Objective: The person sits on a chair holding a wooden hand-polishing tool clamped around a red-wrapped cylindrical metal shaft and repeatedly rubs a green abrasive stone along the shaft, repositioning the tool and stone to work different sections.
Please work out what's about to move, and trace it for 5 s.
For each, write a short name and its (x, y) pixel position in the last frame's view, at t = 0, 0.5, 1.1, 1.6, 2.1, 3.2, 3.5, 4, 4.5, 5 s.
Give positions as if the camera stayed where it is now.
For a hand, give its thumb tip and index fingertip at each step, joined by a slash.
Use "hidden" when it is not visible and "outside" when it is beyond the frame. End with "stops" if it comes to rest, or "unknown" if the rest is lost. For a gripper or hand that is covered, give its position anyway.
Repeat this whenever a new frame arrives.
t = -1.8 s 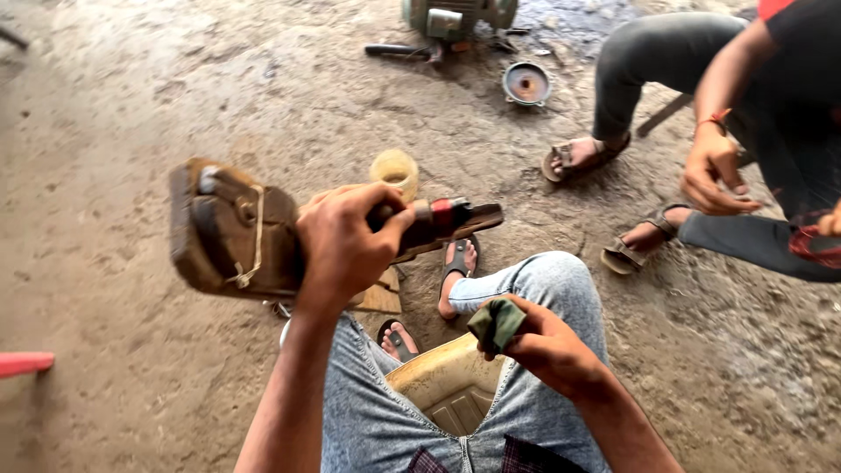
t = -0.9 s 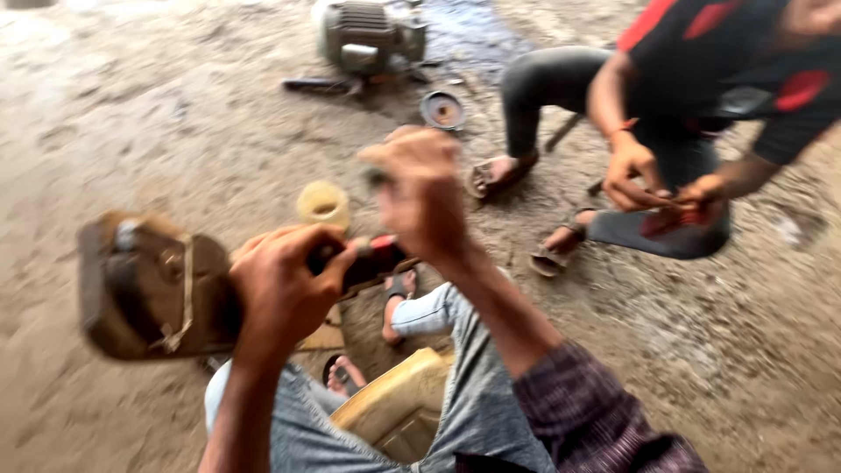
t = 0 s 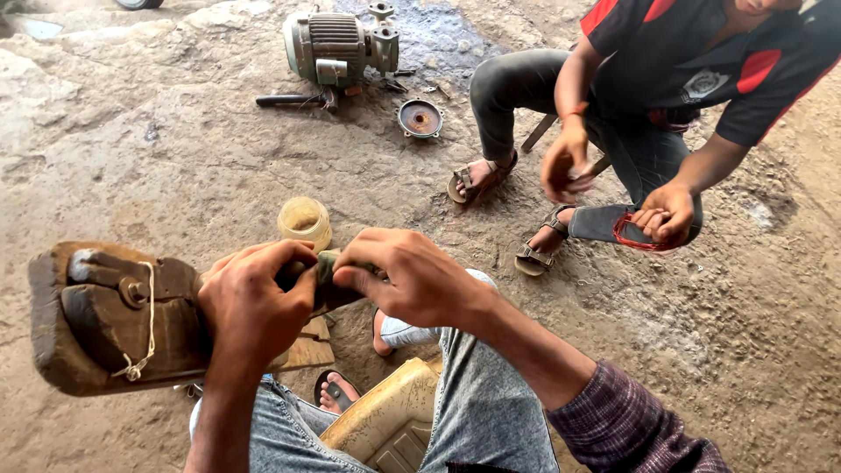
wooden tool with red-wrapped shaft: (204, 310) (216, 309) (248, 309) (234, 294) (282, 295) (269, 281) (269, 280) (246, 300) (271, 291) (264, 283)
small green abrasive pad: (328, 269) (344, 263) (351, 227) (390, 324) (394, 278) (418, 308) (417, 321) (399, 264) (385, 217) (396, 271)
left hand: (311, 270)/(310, 257) (327, 274)/(323, 261) (353, 324)/(331, 262) (307, 290)/(302, 254) (341, 293)/(341, 263) (325, 283)/(322, 254) (329, 283)/(325, 253) (309, 292)/(304, 266) (331, 286)/(327, 259) (331, 276)/(322, 260)
right hand: (343, 286)/(338, 266) (357, 252)/(344, 243) (355, 219)/(340, 218) (397, 322)/(384, 314) (393, 267)/(386, 263) (431, 283)/(403, 287) (422, 295)/(400, 299) (354, 284)/(346, 281) (397, 220)/(381, 223) (418, 254)/(403, 254)

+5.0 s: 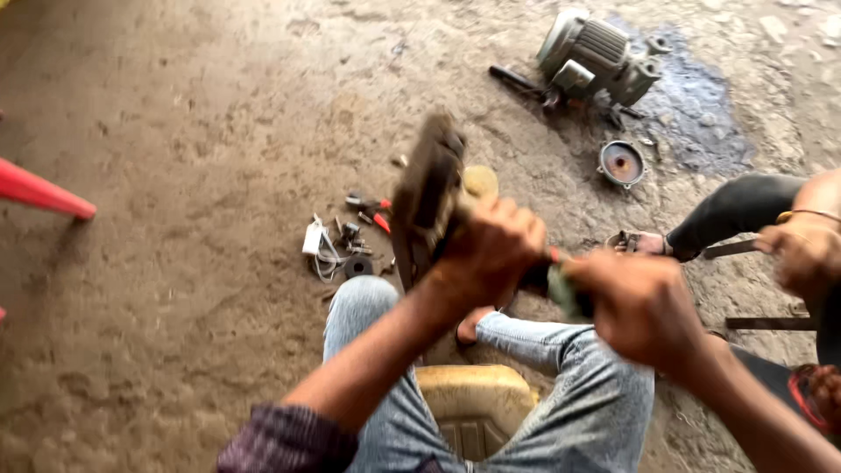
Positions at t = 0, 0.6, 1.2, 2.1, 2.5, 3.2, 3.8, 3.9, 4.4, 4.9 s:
wooden tool with red-wrapped shaft: (460, 226) (460, 239) (460, 223) (448, 238) (434, 210) (453, 226) (441, 213) (439, 211) (449, 232) (467, 255)
small green abrasive pad: (568, 289) (583, 242) (524, 331) (552, 238) (540, 324) (534, 353) (513, 336) (501, 348) (511, 304) (562, 228)
left hand: (515, 256)/(520, 239) (513, 263)/(522, 247) (523, 258)/(527, 230) (501, 280)/(520, 246) (492, 243)/(502, 215) (505, 255)/(516, 232) (500, 241)/(505, 214) (499, 238)/(505, 212) (501, 261)/(509, 235) (509, 286)/(527, 264)
right hand: (599, 289)/(586, 280) (604, 254)/(588, 242) (540, 334)/(529, 316) (552, 229)/(546, 220) (558, 319)/(539, 312) (549, 342)/(538, 338) (520, 332)/(508, 324) (522, 338)/(511, 331) (508, 297)/(496, 280) (566, 231)/(556, 222)

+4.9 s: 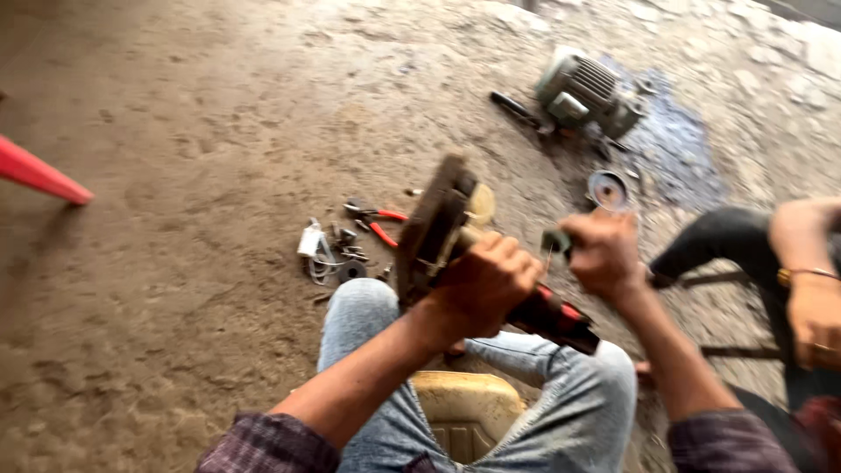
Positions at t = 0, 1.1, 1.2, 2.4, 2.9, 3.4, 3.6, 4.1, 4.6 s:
wooden tool with red-wrapped shaft: (467, 260) (441, 205) (442, 204) (428, 201) (416, 198) (418, 198) (426, 198) (452, 212) (465, 226)
small green abrasive pad: (556, 242) (507, 311) (513, 312) (485, 298) (483, 297) (488, 299) (488, 300) (530, 337) (505, 314)
left hand: (505, 292)/(523, 271) (492, 238)/(509, 216) (496, 238)/(511, 216) (483, 232)/(506, 198) (470, 231)/(498, 192) (477, 233)/(501, 195) (485, 231)/(505, 196) (508, 243)/(519, 223) (514, 252)/(520, 233)
right hand: (559, 245)/(550, 235) (514, 315)/(514, 301) (512, 317)/(512, 306) (493, 300)/(488, 292) (490, 297)/(485, 287) (495, 293)/(489, 285) (495, 298)/(490, 288) (549, 332)/(524, 319) (516, 307)/(500, 292)

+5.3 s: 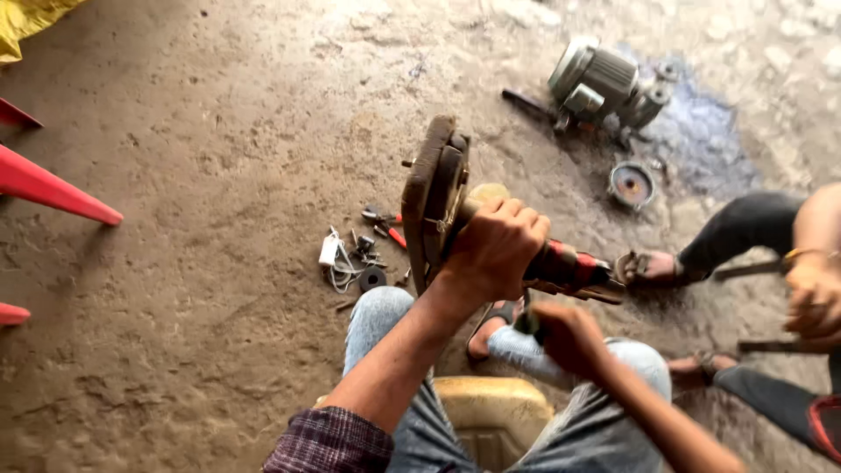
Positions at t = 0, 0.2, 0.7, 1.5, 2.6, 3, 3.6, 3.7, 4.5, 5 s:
wooden tool with red-wrapped shaft: (470, 234) (477, 227) (465, 215) (499, 222) (483, 209) (479, 210) stops
small green abrasive pad: (530, 323) (571, 324) (529, 323) (557, 308) (540, 296) (535, 296) stops
left hand: (522, 266)/(530, 239) (528, 261)/(535, 237) (516, 239)/(522, 220) (539, 250)/(549, 225) (539, 246)/(554, 222) (537, 250)/(550, 222) (534, 248)/(550, 220) stops
right hand: (539, 321)/(522, 312) (592, 324)/(572, 306) (537, 314)/(524, 306) (564, 299)/(555, 295) (541, 294)/(541, 292) stops

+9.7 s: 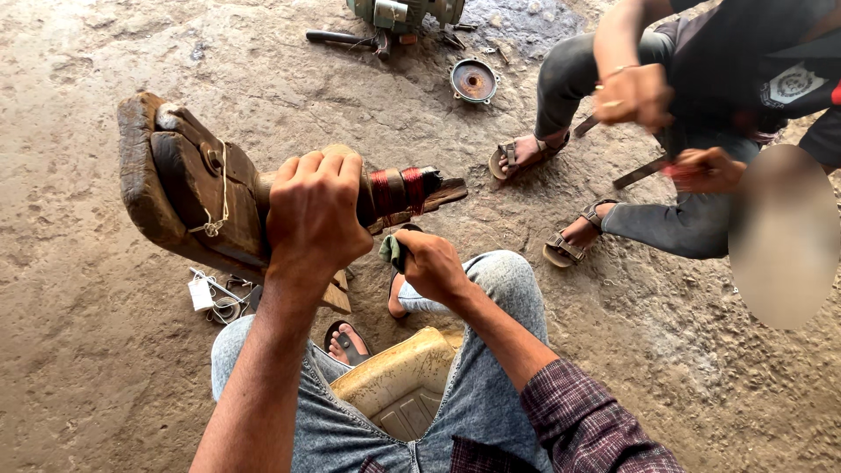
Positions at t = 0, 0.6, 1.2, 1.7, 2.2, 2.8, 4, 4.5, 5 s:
wooden tool with red-wrapped shaft: (263, 200) (271, 200) (274, 206) (255, 231) (202, 212) (242, 226) (285, 238) (306, 244) (304, 248)
small green abrasive pad: (393, 251) (393, 253) (415, 283) (404, 197) (372, 299) (384, 280) (402, 277) (403, 241) (404, 200)
left hand: (352, 208)/(350, 172) (353, 206)/(353, 173) (353, 213)/(353, 184) (341, 244)/(349, 211) (321, 211)/(298, 186) (325, 230)/(321, 197) (345, 238)/(341, 214) (363, 262)/(364, 234) (360, 256)/(359, 230)
right hand: (403, 245)/(398, 247) (402, 249)/(392, 247) (430, 270)/(416, 269) (399, 196)/(386, 190) (388, 302)/(375, 297) (388, 272)/(381, 271) (406, 272)/(387, 260) (406, 231)/(401, 222) (406, 194)/(383, 189)

